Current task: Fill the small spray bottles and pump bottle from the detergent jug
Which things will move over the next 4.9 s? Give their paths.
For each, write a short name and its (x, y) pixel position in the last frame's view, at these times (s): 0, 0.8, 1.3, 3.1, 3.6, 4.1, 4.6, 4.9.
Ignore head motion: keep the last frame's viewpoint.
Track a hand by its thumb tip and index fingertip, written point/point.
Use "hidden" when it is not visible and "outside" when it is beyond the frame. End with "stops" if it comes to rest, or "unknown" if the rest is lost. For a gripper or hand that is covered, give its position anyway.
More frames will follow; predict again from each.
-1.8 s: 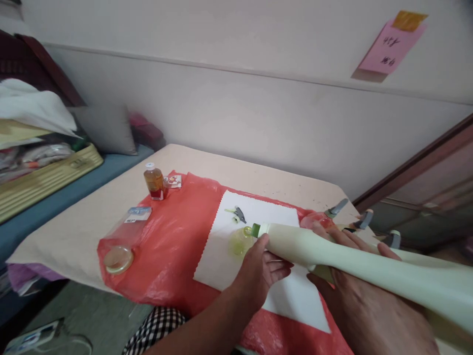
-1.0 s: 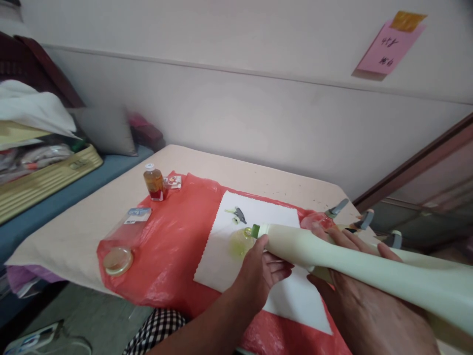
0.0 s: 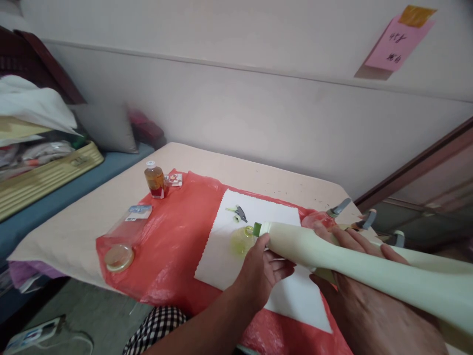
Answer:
pale green detergent jug: (371, 265) (369, 265) (365, 264) (366, 253) (356, 251) (366, 260) (418, 274) (357, 226)
left hand: (266, 233)/(283, 238) (266, 234)/(281, 237) (265, 233)/(279, 234) (261, 232)/(280, 229) (259, 232)/(278, 228) (260, 232)/(280, 227) (271, 232)/(287, 238) (234, 212)/(234, 215)

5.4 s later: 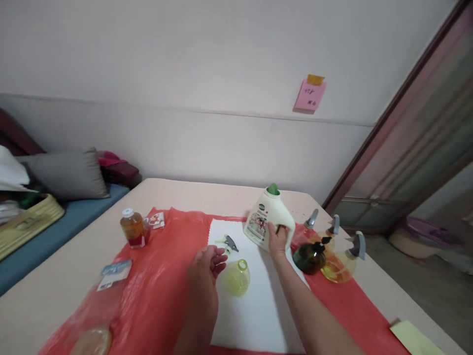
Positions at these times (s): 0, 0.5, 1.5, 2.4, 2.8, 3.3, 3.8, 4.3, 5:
yellow-green ribbed spray bottle: (237, 279) (237, 279) (237, 279) (237, 279) (245, 275) (255, 270) (262, 277) (262, 276) (270, 280)
gray and green trigger spray head: (229, 244) (229, 244) (229, 244) (318, 248) (264, 255) (284, 254) (289, 254) (295, 254) (289, 247)
left hand: (214, 247)/(215, 250) (199, 242)/(199, 244) (220, 259)/(219, 266) (237, 273)/(223, 251) unknown
right hand: (269, 219)/(272, 217) (273, 258)/(274, 246) (275, 259)/(267, 252) (312, 246)/(312, 236) (262, 259)/(269, 237) (272, 258)/(268, 242) unknown

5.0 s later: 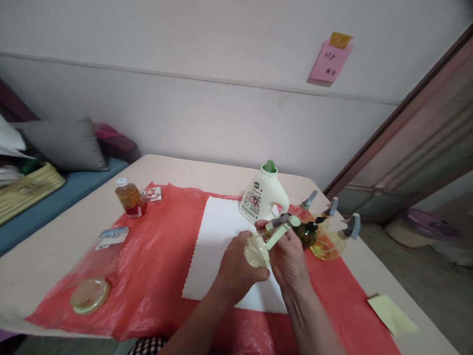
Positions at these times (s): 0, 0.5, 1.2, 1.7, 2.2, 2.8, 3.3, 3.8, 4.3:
yellow-green ribbed spray bottle: (256, 250) (256, 251) (252, 247) (253, 246) (254, 247) (257, 253) (265, 247) (267, 258) (281, 252)
gray and green trigger spray head: (281, 224) (277, 214) (279, 216) (282, 217) (281, 215) (285, 212) (321, 216) (331, 217) (339, 213)
left hand: (263, 270)/(257, 241) (267, 272)/(260, 240) (256, 265)/(250, 233) (259, 264)/(251, 233) (260, 265)/(250, 231) (265, 252)/(243, 225) (262, 245)/(257, 237) (258, 244)/(263, 253) (263, 248)/(250, 234)
right hand: (271, 228)/(269, 222) (276, 227)/(268, 219) (268, 231)/(266, 222) (265, 230)/(270, 222) (273, 227)/(266, 218) (276, 224)/(272, 219) (308, 222)/(303, 215) (314, 223)/(304, 220) (318, 225)/(308, 220)

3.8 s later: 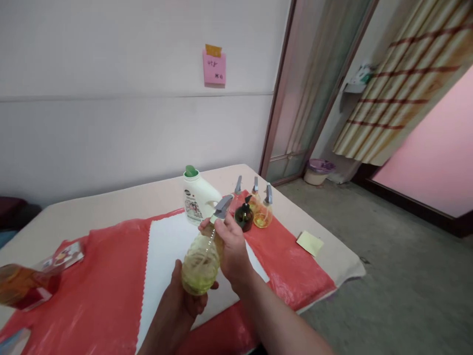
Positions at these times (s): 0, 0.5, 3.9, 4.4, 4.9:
yellow-green ribbed spray bottle: (201, 264) (204, 254) (255, 237) stops
gray and green trigger spray head: (222, 207) (224, 201) (258, 217) stops
left hand: (188, 257)/(203, 259) (191, 259)/(187, 248) unknown

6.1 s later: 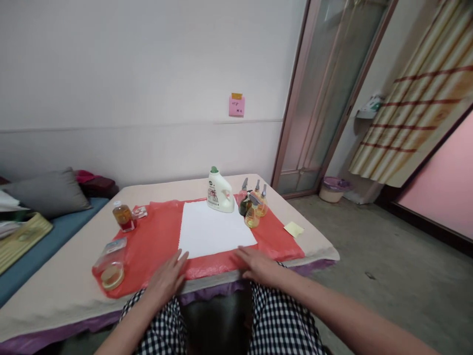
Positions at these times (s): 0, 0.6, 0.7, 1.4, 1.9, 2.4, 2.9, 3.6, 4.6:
pale green detergent jug: (220, 191) (220, 191) (220, 191) (220, 191) (220, 191) (201, 195) (187, 202) stops
left hand: (181, 271)/(184, 253) (171, 269)/(173, 261) (174, 269)/(175, 261) (209, 222)/(208, 220) (224, 240)/(225, 235) (222, 246)/(222, 238) (215, 249)/(217, 244) (213, 228)/(214, 224) (214, 222)/(203, 206)
right hand: (245, 277)/(235, 252) (250, 252)/(251, 245) (246, 254)/(246, 247) (217, 228)/(218, 222) (226, 200)/(232, 189) (205, 197)/(208, 194) (186, 211)/(189, 208) (216, 219)/(217, 212) (234, 218)/(236, 201)

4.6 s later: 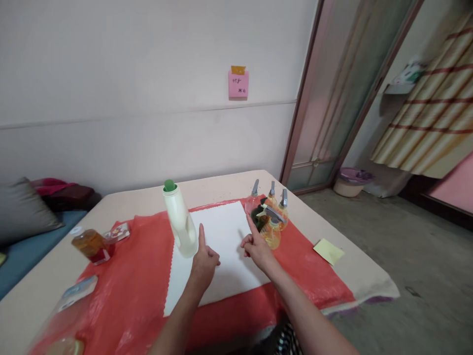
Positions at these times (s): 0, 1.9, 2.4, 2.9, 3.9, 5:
pale green detergent jug: (180, 219) (186, 234) stops
yellow-green ribbed spray bottle: (271, 236) (271, 236) (271, 236) (268, 235) (228, 240) (211, 265)
gray and green trigger spray head: (273, 214) (273, 214) (273, 214) (272, 215) (208, 206) (176, 226)
left hand: (217, 255)/(200, 228) (191, 251)/(189, 244) (192, 242)/(164, 231) (216, 248)/(197, 228) (237, 250)/(219, 230) (195, 231)/(200, 232)
right hand: (246, 247)/(246, 217) (243, 238)/(242, 234) (280, 223)/(281, 223) (263, 225)/(270, 221) (245, 231)/(221, 235) (231, 258)/(208, 254)

